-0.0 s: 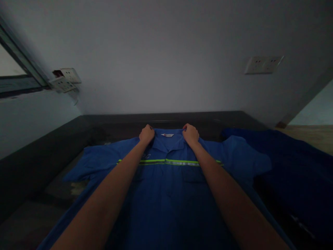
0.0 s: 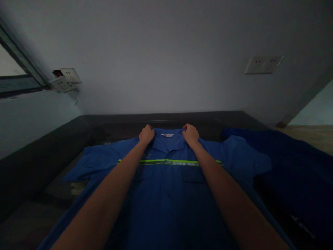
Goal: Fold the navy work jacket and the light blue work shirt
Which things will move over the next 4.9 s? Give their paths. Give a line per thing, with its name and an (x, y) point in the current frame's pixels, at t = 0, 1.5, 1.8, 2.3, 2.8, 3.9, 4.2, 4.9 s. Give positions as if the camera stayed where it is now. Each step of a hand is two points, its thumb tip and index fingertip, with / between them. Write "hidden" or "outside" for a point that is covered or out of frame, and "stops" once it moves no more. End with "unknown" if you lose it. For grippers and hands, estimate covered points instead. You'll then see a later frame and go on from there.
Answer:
left hand: (152, 130)/(152, 129) (176, 147)/(177, 138) (183, 156)/(181, 145) (183, 156)/(181, 145) (182, 156)/(182, 145) (155, 141)/(154, 133) (156, 140)/(155, 132) (157, 141)/(157, 134)
right hand: (186, 131)/(183, 129) (183, 129)/(181, 131) (178, 132)/(181, 133) (179, 128)/(182, 127) (180, 138)/(180, 133) (159, 136)/(155, 132) (158, 135)/(154, 135) (166, 126)/(161, 126)

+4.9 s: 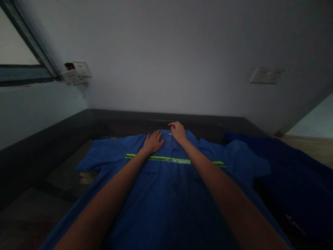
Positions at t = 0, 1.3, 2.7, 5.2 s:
light blue work shirt: (169, 193) (154, 199) (153, 198) (174, 211)
right hand: (173, 126)/(168, 125) (151, 137)/(155, 132) (150, 140)/(149, 134) (223, 141)/(219, 137)

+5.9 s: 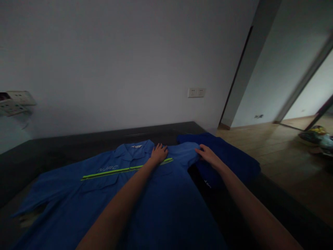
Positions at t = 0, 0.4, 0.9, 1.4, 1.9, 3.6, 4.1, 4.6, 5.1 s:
light blue work shirt: (131, 201) (129, 202) (130, 195) (128, 197) (128, 199) (132, 209) (131, 210) (130, 206) (129, 206)
left hand: (167, 150)/(167, 146) (169, 150)/(169, 145) (169, 153)/(168, 148) (171, 155)/(171, 148) (180, 163)/(175, 155) (141, 166)/(140, 158) (155, 159)/(157, 152) (155, 154)/(154, 148) (179, 163)/(172, 156)
right hand: (194, 150)/(196, 152) (205, 156)/(206, 154) (192, 144)/(194, 144) (196, 144)/(199, 143) (196, 160)/(203, 164) (195, 151)/(197, 153) (196, 148)/(198, 149) (199, 153)/(202, 156) (196, 152)/(197, 154)

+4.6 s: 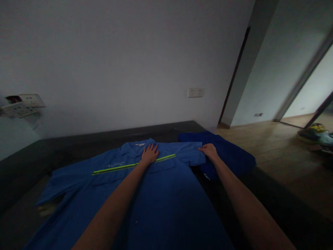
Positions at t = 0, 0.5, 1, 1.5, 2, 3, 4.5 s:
left hand: (158, 151)/(157, 146) (180, 159)/(174, 152) (188, 163)/(180, 154) (155, 152)/(155, 150) (171, 144)/(169, 144) (173, 144)/(171, 142) (185, 181)/(186, 168)
right hand: (199, 149)/(202, 152) (196, 148)/(197, 150) (187, 143)/(185, 137) (159, 162)/(159, 153) (181, 173)/(177, 164) (176, 182)/(170, 177) (173, 148)/(171, 147)

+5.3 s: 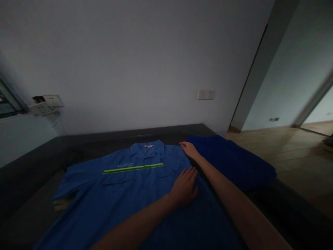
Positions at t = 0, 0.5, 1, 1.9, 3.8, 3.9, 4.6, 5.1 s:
light blue work shirt: (144, 199) (145, 201) (145, 200) (145, 202) (139, 198) (139, 199) (133, 205) (136, 208)
left hand: (198, 188)/(199, 172) (200, 192)/(201, 180) (202, 190)/(203, 178) unknown
right hand: (181, 145)/(178, 143) (168, 159)/(169, 151) (167, 162)/(165, 153) (172, 145)/(171, 141) (91, 181)/(107, 162) (89, 182)/(106, 162) (109, 159)/(113, 155) (124, 160)/(126, 156)

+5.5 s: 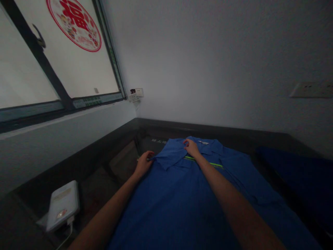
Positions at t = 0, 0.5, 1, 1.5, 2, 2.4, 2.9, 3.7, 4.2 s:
light blue work shirt: (190, 193) (190, 191) (189, 187) (191, 191) (191, 191) (192, 193) (192, 200) (199, 215) (199, 196)
left hand: (151, 160)/(154, 154) (162, 169)/(166, 160) (162, 174)/(169, 165) (162, 171)/(165, 161) (162, 173)/(170, 165) (162, 175)/(167, 164) (159, 172)/(165, 163) (145, 169)/(147, 164) (167, 141)/(165, 140)
right hand: (186, 148)/(183, 144) (172, 144)/(170, 141) (167, 147)/(167, 142) (165, 146)/(164, 144) (166, 145)/(165, 139) (176, 153)/(176, 147) (178, 157)/(179, 149) (247, 175)/(241, 170) (247, 158)/(253, 163)

